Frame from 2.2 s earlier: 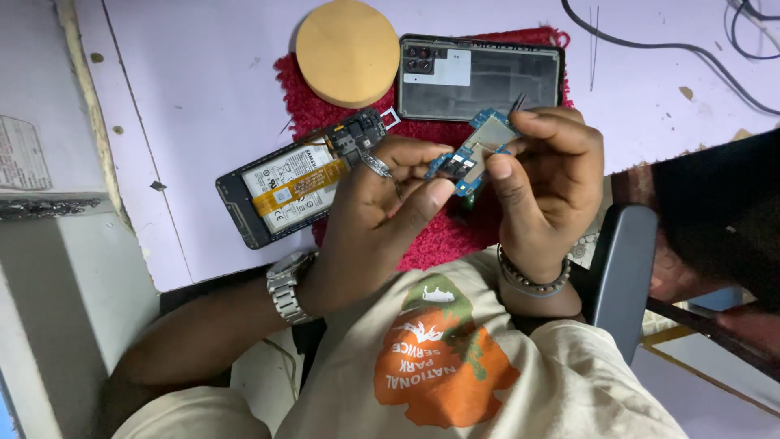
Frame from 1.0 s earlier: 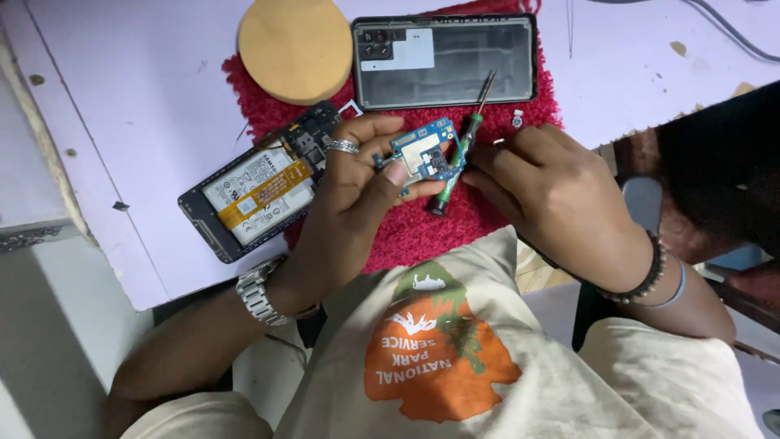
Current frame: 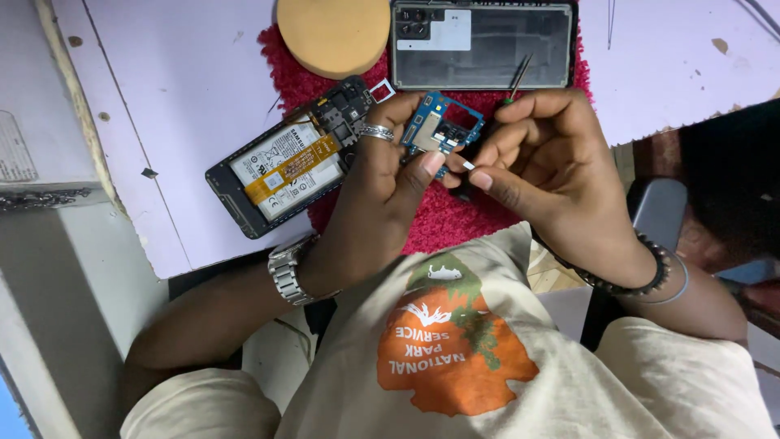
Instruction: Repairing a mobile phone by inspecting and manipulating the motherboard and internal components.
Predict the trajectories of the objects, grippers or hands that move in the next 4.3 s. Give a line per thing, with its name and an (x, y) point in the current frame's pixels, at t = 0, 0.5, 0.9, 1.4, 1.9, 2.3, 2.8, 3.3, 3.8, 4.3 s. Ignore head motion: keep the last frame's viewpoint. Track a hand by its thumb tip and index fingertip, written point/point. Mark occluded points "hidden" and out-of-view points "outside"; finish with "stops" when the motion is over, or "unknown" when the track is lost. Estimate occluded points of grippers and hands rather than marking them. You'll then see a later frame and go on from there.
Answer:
blue phone motherboard: (441, 127) (455, 142) (454, 145) (453, 151) (447, 162) (446, 161) (440, 142) (440, 167) (457, 179) (449, 159)
left hand: (442, 154)/(438, 102) (445, 169)/(447, 111) (447, 171)/(447, 116) (443, 173)/(447, 122) (442, 176)/(446, 140) (442, 174)/(445, 138) (443, 167)/(436, 124) (443, 176)/(439, 159) (433, 180)/(452, 178) (452, 163)/(451, 130)
right hand: (477, 177)/(507, 119) (467, 178)/(502, 89) (468, 181)/(508, 100) (468, 184)/(498, 111) (461, 196)/(492, 127) (460, 198)/(488, 128) (457, 189)/(479, 127) (495, 194)/(499, 130) (501, 181)/(506, 131) (655, 89)/(617, 75)

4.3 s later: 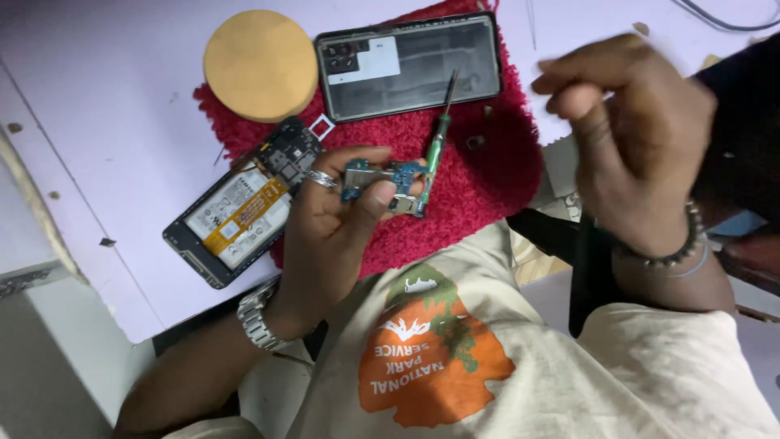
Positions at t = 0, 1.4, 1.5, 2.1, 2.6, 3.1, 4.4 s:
blue phone motherboard: (388, 187) (382, 175) (381, 176) (377, 176) (378, 174) (381, 178) (382, 193)
small square camera module with flex tab: (475, 143) (429, 182) (423, 179) (410, 169) (410, 176) hidden hidden
left hand: (389, 192)/(387, 158) (392, 190)/(369, 156) (390, 188)/(367, 157) (388, 189)/(365, 154) (391, 192)/(367, 158) (395, 197)/(370, 161) (395, 203)/(377, 175)
right hand: (558, 101)/(530, 88) (443, 185)/(453, 173) (434, 182)/(443, 172) (416, 182)/(434, 161) (418, 183)/(429, 139) (415, 185)/(427, 147) (418, 208)/(435, 172)

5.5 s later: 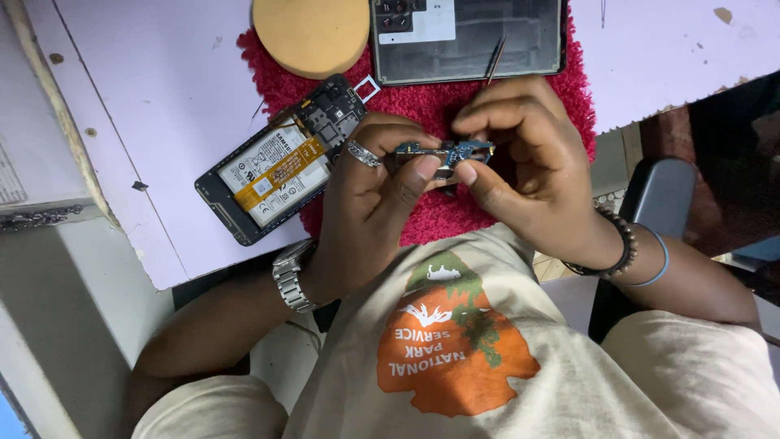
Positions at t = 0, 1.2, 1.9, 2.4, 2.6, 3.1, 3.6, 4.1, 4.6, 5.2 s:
blue phone motherboard: (444, 155) (449, 166) (447, 162) (437, 157) (438, 156) (433, 148) (424, 149) (423, 155) stops
small square camera module with flex tab: hidden hidden hidden (472, 154) (471, 155) (467, 145) (459, 150) (455, 159) (455, 157) hidden
tiny round-lens camera module: (545, 94) (545, 94) (545, 94) (545, 94) (545, 94) (528, 112) (509, 134) (482, 151) (466, 150) (459, 146)
left hand: (427, 162)/(432, 148) (431, 171)/(437, 161) (431, 169)/(434, 156) (423, 159)/(420, 146) (422, 160)/(418, 146) (424, 163)/(416, 131) (430, 163)/(407, 127) (428, 163)/(406, 132) (432, 163)/(408, 117) (430, 163)/(405, 106)
right hand: (461, 160)/(463, 133) (463, 173)/(466, 162) (463, 167)/(467, 160) (603, 64)/(587, 72) (568, 95)/(571, 88) (537, 104)/(545, 85) (521, 132)/(518, 125) (491, 155)/(492, 148) (479, 156)/(482, 142) (470, 155)/(495, 118)

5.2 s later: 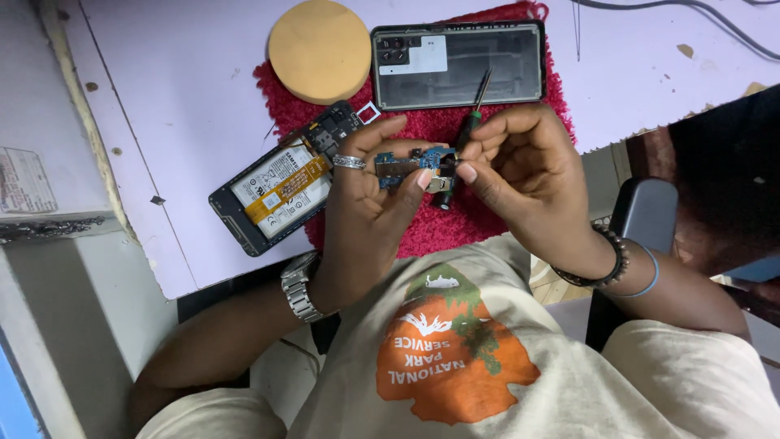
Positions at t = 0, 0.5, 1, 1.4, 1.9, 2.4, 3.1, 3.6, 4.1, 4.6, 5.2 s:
blue phone motherboard: (417, 168) (418, 169) (420, 168) (422, 170) (422, 173) (422, 173) (419, 178) (421, 179) (425, 183) (426, 188) (424, 193)
left hand: (427, 175)/(403, 126) (429, 177)/(407, 130) (428, 177)/(408, 133) (433, 179)/(414, 122) (432, 179)/(396, 99) (434, 180)/(406, 115) (433, 183)/(410, 141) (432, 183)/(412, 141) (435, 194)/(417, 152) (435, 195)/(416, 159) (436, 198)/(423, 170)
right hand: (463, 170)/(484, 136) (464, 175)/(473, 141) (465, 169)/(478, 151) (461, 171)/(479, 144) (465, 170)/(491, 131) (458, 169)/(484, 132) (451, 189)/(480, 152) (454, 184)/(482, 151) (454, 184)/(484, 150) (452, 190)/(483, 158) (452, 197)/(481, 168)

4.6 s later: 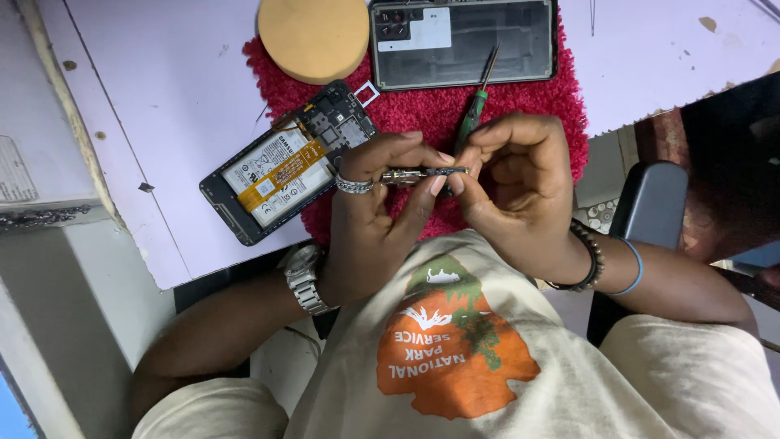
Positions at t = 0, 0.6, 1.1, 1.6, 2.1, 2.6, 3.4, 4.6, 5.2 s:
blue phone motherboard: (425, 174) (423, 180) (432, 161) (429, 157) (430, 152) (428, 148) (427, 145) (425, 148) (425, 157)
tiny round-lens camera module: hidden hidden hidden hidden (468, 145) (462, 141) (497, 116) hidden hidden
left hand: (435, 183)/(415, 143) (436, 185)/(422, 156) (415, 167)/(416, 113) (410, 158)/(414, 107) (414, 154)/(410, 103) (415, 153)/(400, 102) (412, 150)/(400, 102) (431, 162)/(392, 101) (433, 176)/(396, 110)
right hand: (454, 177)/(486, 142) (454, 184)/(485, 153) (462, 152)/(489, 119) (462, 151)/(483, 102) (474, 146)/(478, 88) (470, 133)/(470, 125) (504, 109)/(508, 101) (507, 133)/(505, 123) (455, 158)/(456, 143)

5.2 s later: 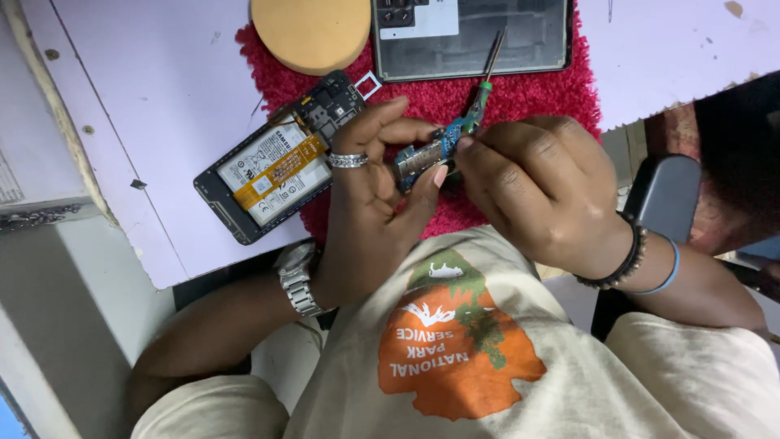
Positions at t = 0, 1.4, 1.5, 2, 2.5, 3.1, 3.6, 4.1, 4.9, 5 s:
blue phone motherboard: (431, 156) (546, 283) (552, 304) (545, 295) (416, 132) (433, 142) (446, 150) (447, 152) (428, 142) (431, 142)
left hand: (439, 175)/(400, 107) (506, 351)/(513, 344) (513, 382)/(531, 368) (503, 405)/(559, 372) (411, 156)/(434, 85) (438, 182)/(438, 88) (458, 197)/(448, 97) (460, 197)/(451, 101) (400, 172)/(435, 94) (402, 173)/(439, 95)
right hand: (463, 158)/(465, 142) (582, 312)/(572, 300) (629, 346)/(578, 296) (605, 322)/(587, 285) (459, 128)/(461, 112) (447, 129)/(459, 128) (458, 127)/(466, 137) (461, 122)/(476, 144) (457, 119)/(467, 95) (459, 121)/(466, 100)

